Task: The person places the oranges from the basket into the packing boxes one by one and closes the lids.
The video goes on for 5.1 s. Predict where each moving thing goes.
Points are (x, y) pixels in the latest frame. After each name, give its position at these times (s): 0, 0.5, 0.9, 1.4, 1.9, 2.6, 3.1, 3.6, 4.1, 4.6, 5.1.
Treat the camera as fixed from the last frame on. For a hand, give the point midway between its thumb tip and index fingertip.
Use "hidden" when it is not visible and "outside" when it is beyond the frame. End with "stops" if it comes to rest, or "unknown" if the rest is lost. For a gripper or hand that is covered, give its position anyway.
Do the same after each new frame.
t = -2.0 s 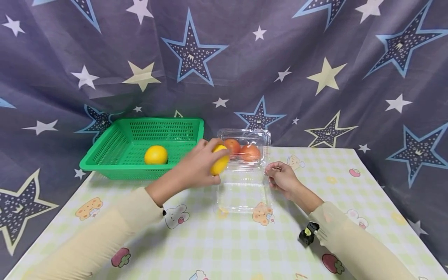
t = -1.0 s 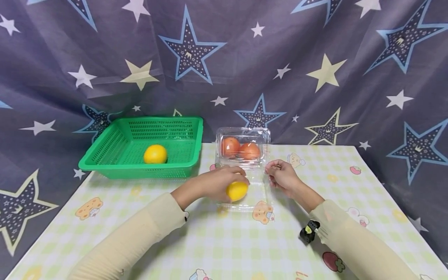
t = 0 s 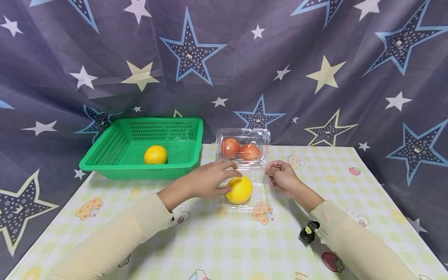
yellow orange: (155, 156) (155, 156) (157, 156) (159, 156) (160, 156) (163, 150) (172, 141) (198, 145) (237, 166) (264, 189) (262, 192)
left hand: (230, 183) (205, 157) (173, 145) (164, 147) (162, 154) (164, 153) (175, 147) (199, 152) (238, 171) (265, 189) (260, 191)

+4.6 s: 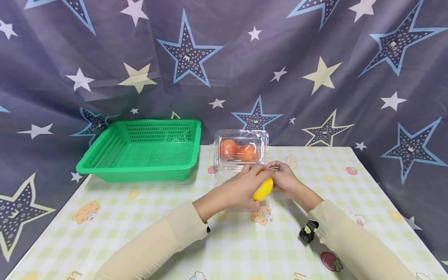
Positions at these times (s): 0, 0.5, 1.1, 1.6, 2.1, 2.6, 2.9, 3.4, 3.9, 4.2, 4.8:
yellow orange: (262, 189) (260, 192) (259, 194) (257, 197) (254, 193) stops
clear plastic clamshell box: (242, 175) (242, 175) (242, 175) (242, 175) (242, 175) (242, 175) (241, 183) (241, 180) (240, 180) (239, 182) (239, 188)
left hand: (263, 189) (259, 192) (258, 194) (259, 196) (239, 167) (221, 146) (214, 138) (215, 132) (215, 146) (213, 160) (211, 196)

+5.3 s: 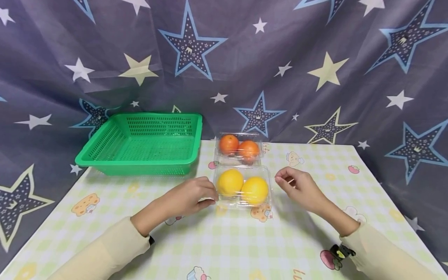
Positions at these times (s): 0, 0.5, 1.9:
right hand: (269, 179) (260, 204) (262, 197)

